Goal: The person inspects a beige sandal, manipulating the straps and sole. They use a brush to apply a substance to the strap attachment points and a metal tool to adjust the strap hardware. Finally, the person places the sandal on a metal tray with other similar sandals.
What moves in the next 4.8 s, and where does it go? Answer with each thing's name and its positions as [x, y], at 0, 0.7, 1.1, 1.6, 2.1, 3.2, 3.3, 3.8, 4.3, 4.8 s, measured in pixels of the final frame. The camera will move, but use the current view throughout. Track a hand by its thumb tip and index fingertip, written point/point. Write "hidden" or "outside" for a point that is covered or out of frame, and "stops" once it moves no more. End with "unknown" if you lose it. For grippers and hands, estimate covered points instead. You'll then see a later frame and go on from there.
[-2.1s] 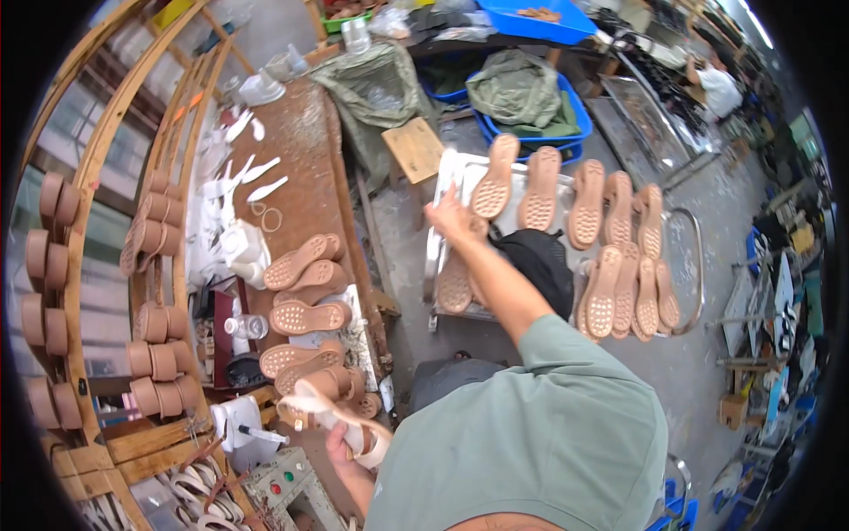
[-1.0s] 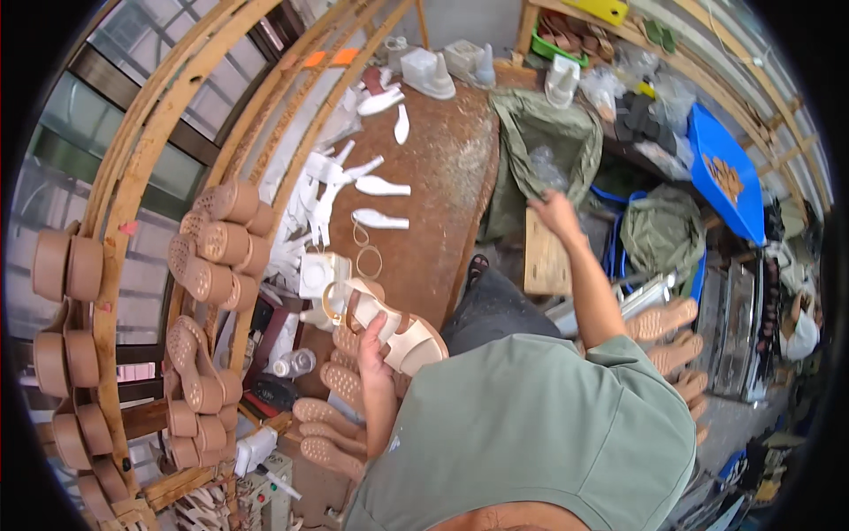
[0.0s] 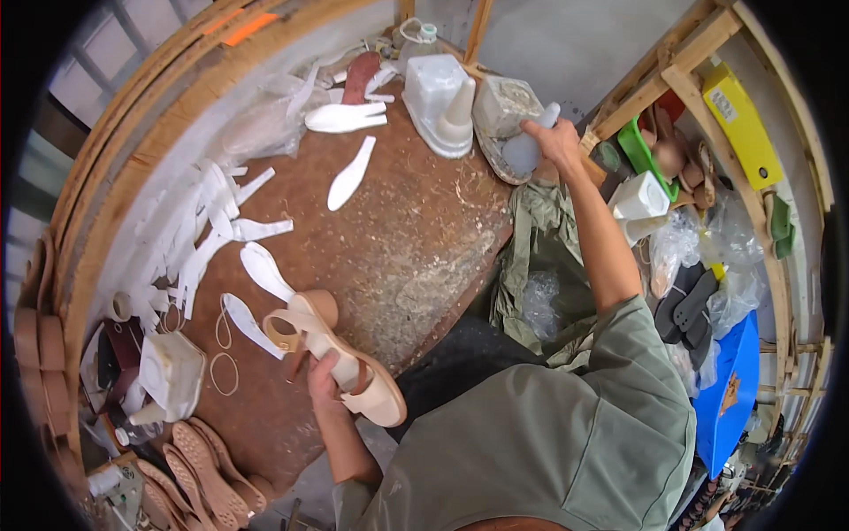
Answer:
beige heeled sandal with brown straps: [340, 358] [417, 367] [415, 361] [436, 353] [436, 341] [475, 378] [478, 366] [441, 302] [421, 259] [425, 262]
translucent blue-grey cone cap: [528, 143] [530, 150] [524, 134] [562, 108] [551, 123] stops
flat metal blade tool: hidden hidden hidden hidden [569, 194] [546, 328] [537, 320] [559, 196] [543, 134] [576, 137]
left hand: [332, 353]/[332, 333] [409, 361]/[409, 345] [414, 356]/[405, 336] [439, 357]/[433, 337] [456, 346]/[441, 326] [503, 374]/[482, 352] [513, 370]/[483, 345] [468, 312]/[437, 290] [447, 270]/[415, 252] [460, 275]/[419, 258]
right hand: [529, 128]/[543, 135] [516, 128]/[528, 137] [509, 116]/[522, 119] [550, 94]/[561, 107] [595, 140]/[575, 138] [529, 367]/[526, 358] [519, 355]/[524, 345] [535, 200]/[533, 197] [527, 136]/[536, 134] [571, 121]/[561, 126]

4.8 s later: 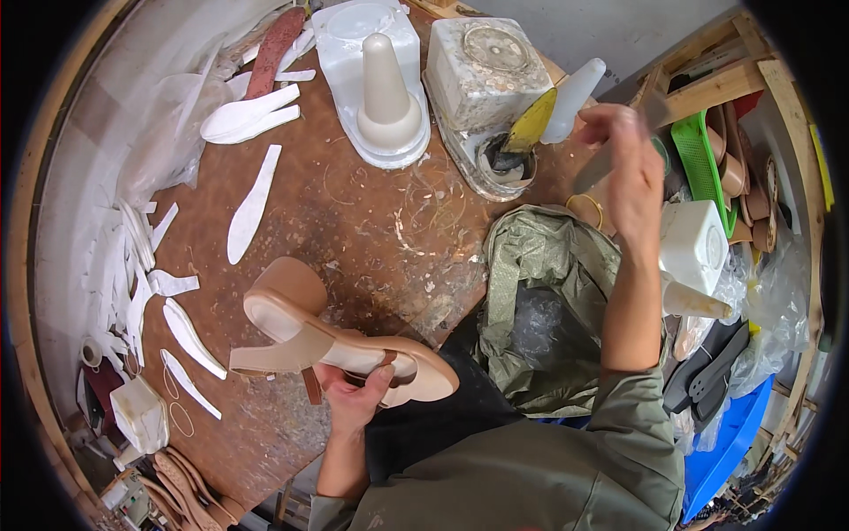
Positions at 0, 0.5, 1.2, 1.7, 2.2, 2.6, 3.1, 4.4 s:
beige heeled sandal with brown straps: [345, 345] [344, 346] [342, 346] [321, 395] [333, 478] [339, 501] [345, 508] [341, 524]
flat metal blade tool: [614, 146] [570, 165] [554, 163] [580, 166] [525, 517] outside outside outside
left hand: [391, 369]/[342, 331] [389, 369]/[347, 338] [385, 364]/[336, 333] [389, 408]/[344, 375] [414, 491]/[342, 461] [420, 514]/[349, 485] [424, 516]/[341, 493] [444, 522]/[358, 512]
right hand: [609, 116]/[586, 118] [543, 166]/[541, 163] [522, 169]/[523, 161] [557, 165]/[557, 156] outside/[541, 504] outside outside outside

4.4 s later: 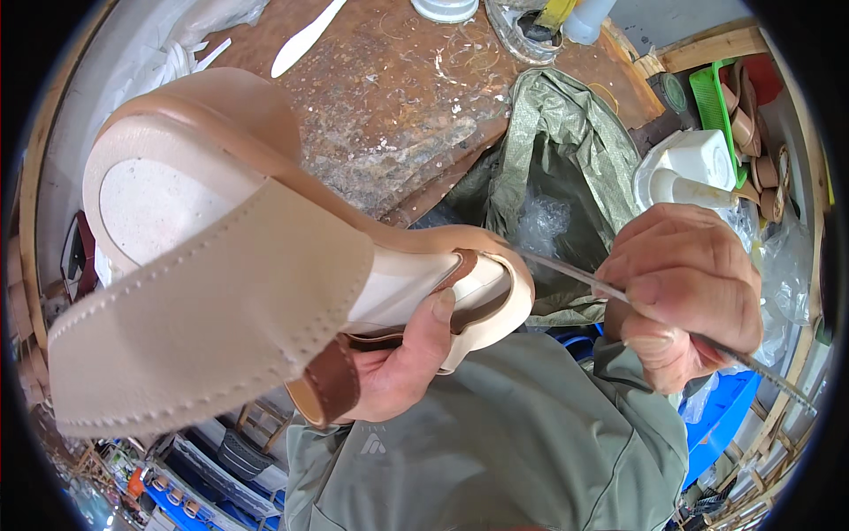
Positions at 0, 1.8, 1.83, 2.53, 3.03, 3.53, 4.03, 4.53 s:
beige heeled sandal with brown straps: [305, 252] [360, 246] [360, 247] [344, 255] [349, 257] [317, 273] [304, 307] [383, 271]
flat metal blade tool: [657, 311] [651, 367] [649, 366] [654, 404] [667, 415] [658, 419] [677, 430] [695, 445]
left hand: [439, 304]/[337, 222] [431, 296]/[343, 212] [429, 296]/[342, 213] [430, 304]/[321, 218] [430, 305]/[340, 215] [437, 321]/[345, 243] [441, 331]/[425, 285] [445, 320]/[377, 229]
right hand: [621, 360]/[643, 295] [614, 398]/[649, 328] [616, 399]/[650, 327] [609, 411]/[637, 349] [634, 420]/[679, 364] [618, 413]/[640, 358] [637, 438]/[667, 374] [680, 439]/[710, 388]

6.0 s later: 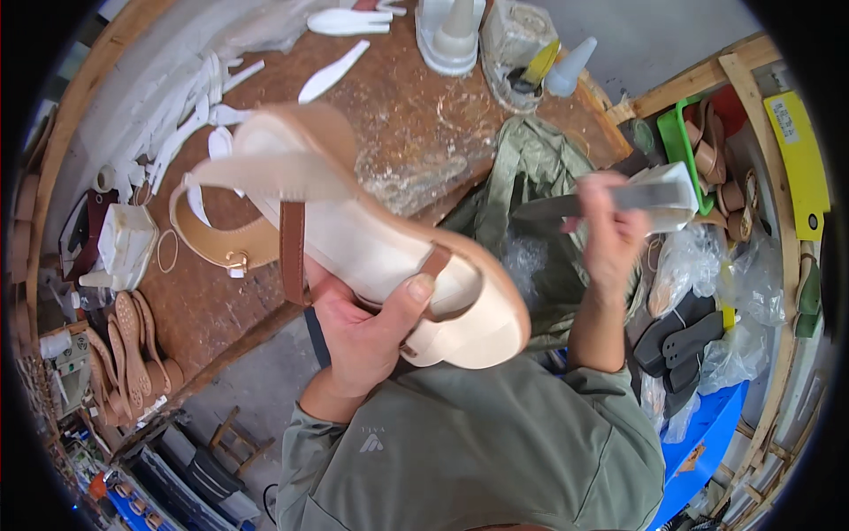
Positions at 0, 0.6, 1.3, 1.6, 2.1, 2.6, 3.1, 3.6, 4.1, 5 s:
beige heeled sandal with brown straps: [365, 246] [282, 280] [321, 264] [318, 274] [251, 299] [121, 319] [39, 355] hidden hidden outside
translucent blue-grey cone cap: [569, 69] [571, 53] [554, 52] [541, 74] [530, 70] [530, 70] [530, 70] [530, 70] hidden hidden
flat metal blade tool: [600, 202] [420, 149] [420, 149] [420, 149] [420, 149] [403, 150] hidden hidden [107, 312] [130, 412]
left hand: [428, 276]/[375, 218] [293, 285]/[276, 264] [331, 267]/[313, 243] [324, 277]/[309, 257] [263, 306]/[244, 267] [141, 348]/[136, 296] [42, 380]/[37, 327] unknown
right hand: [590, 184]/[581, 184] [551, 68]/[566, 56] [539, 51]/[554, 58] [523, 77]/[546, 72] [437, 153]/[461, 124] [405, 149]/[406, 148] [35, 351]/[44, 335] unknown

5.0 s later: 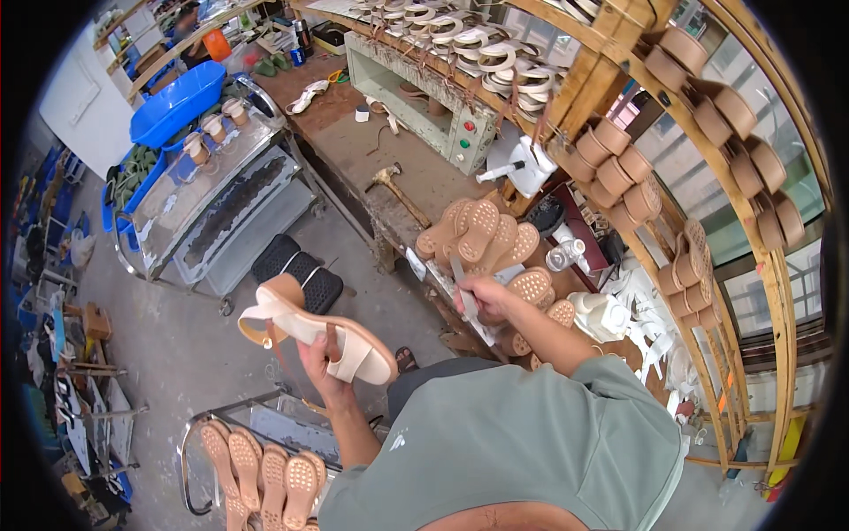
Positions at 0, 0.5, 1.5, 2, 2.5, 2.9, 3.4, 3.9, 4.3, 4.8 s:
beige heeled sandal with brown straps: [322, 335] [321, 280] [413, 226] [379, 192] [359, 66] [364, 43] [378, 62] [341, 102] [300, 55] [299, 12]
flat metal blade tool: [466, 292] [469, 281] [474, 261] [474, 261] [474, 261] [474, 261] hidden hidden hidden hidden
steel trolley loaded with tan soles: [265, 458] [265, 458] [360, 509] [420, 505] [384, 467] [350, 443] [386, 422] hidden hidden hidden
left hand: [320, 338]/[310, 317] [315, 287]/[316, 278] [401, 221]/[412, 224] [380, 205]/[401, 197] [351, 88]/[380, 78] [358, 63]/[386, 54] [378, 79]/[399, 69] [343, 102]/[363, 109] [306, 57]/[323, 56] [309, 22]/[309, 21]
right hand: [461, 283]/[455, 290] [477, 191]/[477, 191] [481, 490]/[482, 495] [472, 495]/[471, 498] [424, 442]/[431, 448] [391, 374]/[394, 378] [395, 320]/[400, 325] [394, 111]/[406, 115] [337, 44]/[343, 49] [312, 59]/[316, 40]

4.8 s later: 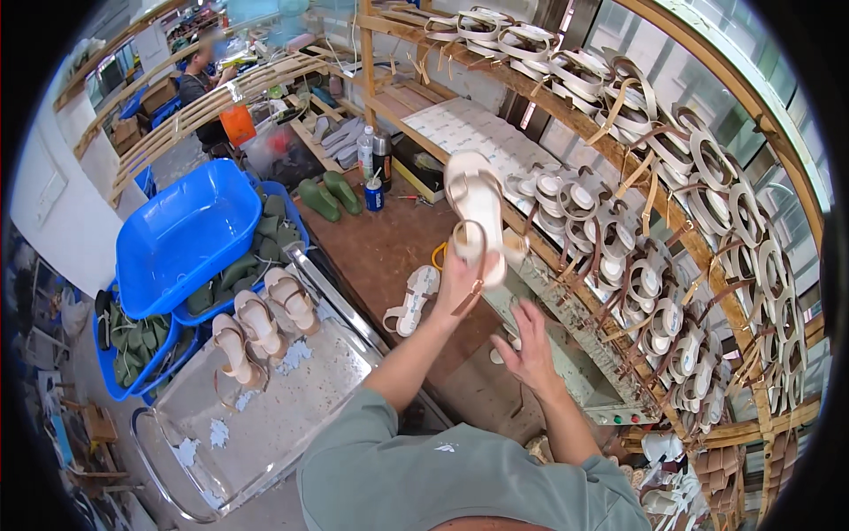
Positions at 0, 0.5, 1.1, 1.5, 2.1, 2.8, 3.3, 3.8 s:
beige heeled sandal with brown straps: [478, 219] [488, 148] stops
left hand: [498, 254]/[483, 233] [498, 164]/[480, 156] [460, 360]/[459, 353] [434, 495]/[439, 492] [453, 473]/[458, 464] [464, 400]/[459, 373] [476, 395]/[475, 391] [399, 473]/[392, 469]
right hand: [498, 339]/[514, 307] [486, 450]/[485, 449] [492, 434]/[489, 433] [492, 427]/[495, 424] [611, 455]/[627, 447] unknown

